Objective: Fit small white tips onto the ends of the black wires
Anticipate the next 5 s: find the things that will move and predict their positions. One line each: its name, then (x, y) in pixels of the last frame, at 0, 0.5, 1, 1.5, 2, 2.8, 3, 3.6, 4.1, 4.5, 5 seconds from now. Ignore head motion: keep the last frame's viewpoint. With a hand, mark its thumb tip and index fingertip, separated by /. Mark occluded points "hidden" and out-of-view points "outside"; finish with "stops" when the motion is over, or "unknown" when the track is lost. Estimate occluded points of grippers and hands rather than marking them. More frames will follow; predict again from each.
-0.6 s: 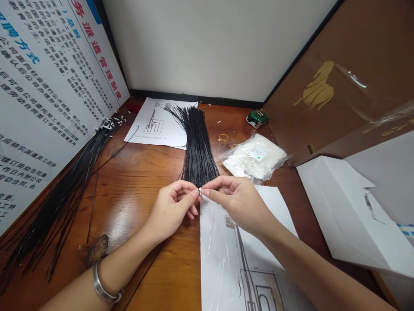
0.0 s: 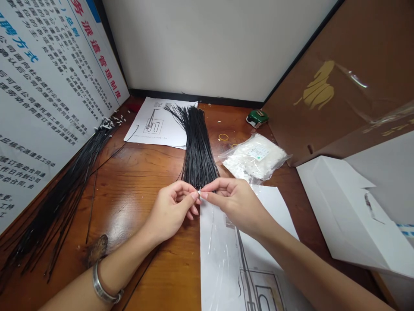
thin black wire: hidden hidden hidden hidden hidden hidden (182, 176) (201, 202) (205, 225) (198, 248) (179, 258)
left hand: (202, 193)/(197, 198) (202, 193)/(199, 198) (201, 192)/(200, 198) (202, 193)/(202, 194) (150, 163)/(154, 157) (180, 184)/(175, 189) (175, 185)/(174, 191) (203, 210)/(197, 215) (206, 225)/(201, 225) (191, 185)/(196, 191) (195, 188)/(193, 199)
right hand: (200, 193)/(201, 196) (202, 193)/(204, 197) (203, 192)/(203, 196) (206, 187)/(206, 190) (262, 173)/(254, 176) (251, 170)/(245, 169) (253, 167)/(247, 168) (230, 174)/(229, 178) (199, 211)/(199, 217) (194, 234)/(196, 241) (202, 239)/(198, 247)

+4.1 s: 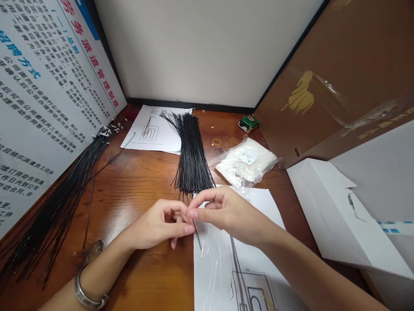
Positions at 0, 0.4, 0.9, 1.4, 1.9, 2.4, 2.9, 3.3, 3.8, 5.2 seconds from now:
thin black wire: (195, 227) (188, 249) (170, 259) (186, 255) (167, 258) (166, 263) (148, 267) (153, 269) (151, 269) (150, 271)
left hand: (196, 227)/(192, 227) (182, 189)/(188, 195) (186, 192)/(185, 203) (186, 192)/(193, 199) (185, 184)/(188, 201) (199, 201)/(203, 214) (198, 198)/(200, 214) (193, 193)/(196, 196) (192, 195)/(195, 199) (194, 195)/(193, 200)
right hand: (188, 213)/(189, 219) (184, 236)/(186, 242) (191, 240)/(188, 248) (188, 204)/(190, 210) (191, 203)/(189, 209) (212, 172)/(209, 173) (193, 194)/(189, 196) (194, 188)/(194, 192) (193, 190)/(192, 190) (194, 191)/(197, 193)

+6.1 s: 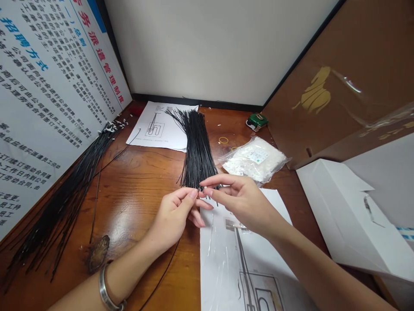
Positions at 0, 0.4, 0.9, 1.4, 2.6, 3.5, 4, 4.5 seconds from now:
thin black wire: (168, 267) (165, 267) (181, 265) (185, 264) (181, 265) stops
left hand: (200, 190)/(205, 200) (202, 192)/(207, 204) (207, 198)/(210, 199) (207, 195)/(206, 203) (201, 191)/(202, 200) stops
right hand: (205, 190)/(201, 190) (203, 194)/(204, 200) (208, 185)/(206, 186) (203, 192)/(201, 196) (204, 190)/(203, 192) (201, 190)/(200, 195) stops

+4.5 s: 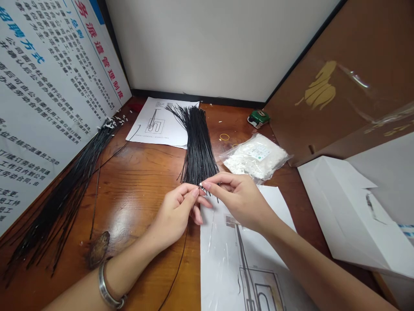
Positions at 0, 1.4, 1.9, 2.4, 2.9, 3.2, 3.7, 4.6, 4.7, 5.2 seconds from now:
thin black wire: (180, 263) (170, 264) (156, 267) (155, 267) (155, 267) (155, 267) (159, 267) stops
right hand: (204, 184)/(202, 192) (205, 189)/(200, 195) (209, 189)/(204, 192) (205, 191)/(202, 196) (205, 192)/(202, 198) (204, 193)/(201, 199) (207, 190)/(204, 195) stops

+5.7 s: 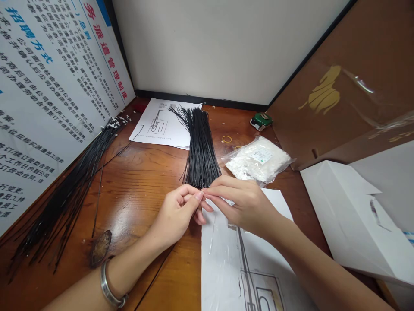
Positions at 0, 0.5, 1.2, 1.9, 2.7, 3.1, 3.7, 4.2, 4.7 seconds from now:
left hand: (206, 190)/(205, 202) (205, 190)/(205, 202) (209, 194)/(209, 205) (206, 196)/(209, 203) (209, 196)/(209, 203) (210, 196)/(209, 203) (208, 197)/(203, 198) (208, 199)/(205, 201) (210, 199)/(207, 202)
right hand: (212, 193)/(206, 199) (211, 192)/(205, 198) (211, 194)/(206, 201) (209, 192)/(207, 195) (214, 194)/(211, 200) (214, 195)/(209, 202) (213, 193)/(215, 199) stops

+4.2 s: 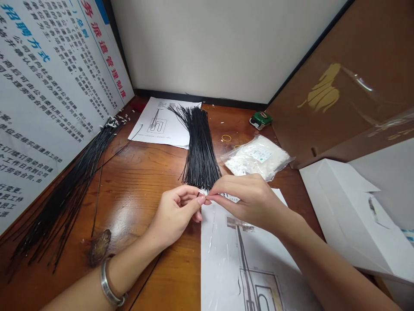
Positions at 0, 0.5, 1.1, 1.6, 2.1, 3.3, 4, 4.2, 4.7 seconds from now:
thin black wire: (155, 265) (155, 265) (156, 265) (157, 266) (148, 267) (156, 266) (127, 264) hidden hidden
small white tip: (203, 192) (203, 192) (203, 192) (203, 192) (203, 196) (204, 198) (175, 171) hidden hidden
left hand: (207, 198)/(204, 200) (209, 198)/(206, 200) (208, 196)/(205, 199) (210, 200)/(206, 198) (209, 202)/(205, 205) (208, 205)/(204, 214) (182, 174)/(184, 180) unknown
right hand: (214, 193)/(214, 200) (215, 192)/(214, 201) (214, 192)/(213, 200) (214, 191)/(216, 198) (212, 195)/(219, 195) (213, 202)/(220, 194) (262, 166)/(252, 170) (271, 172)/(260, 173) (255, 168)/(248, 167)

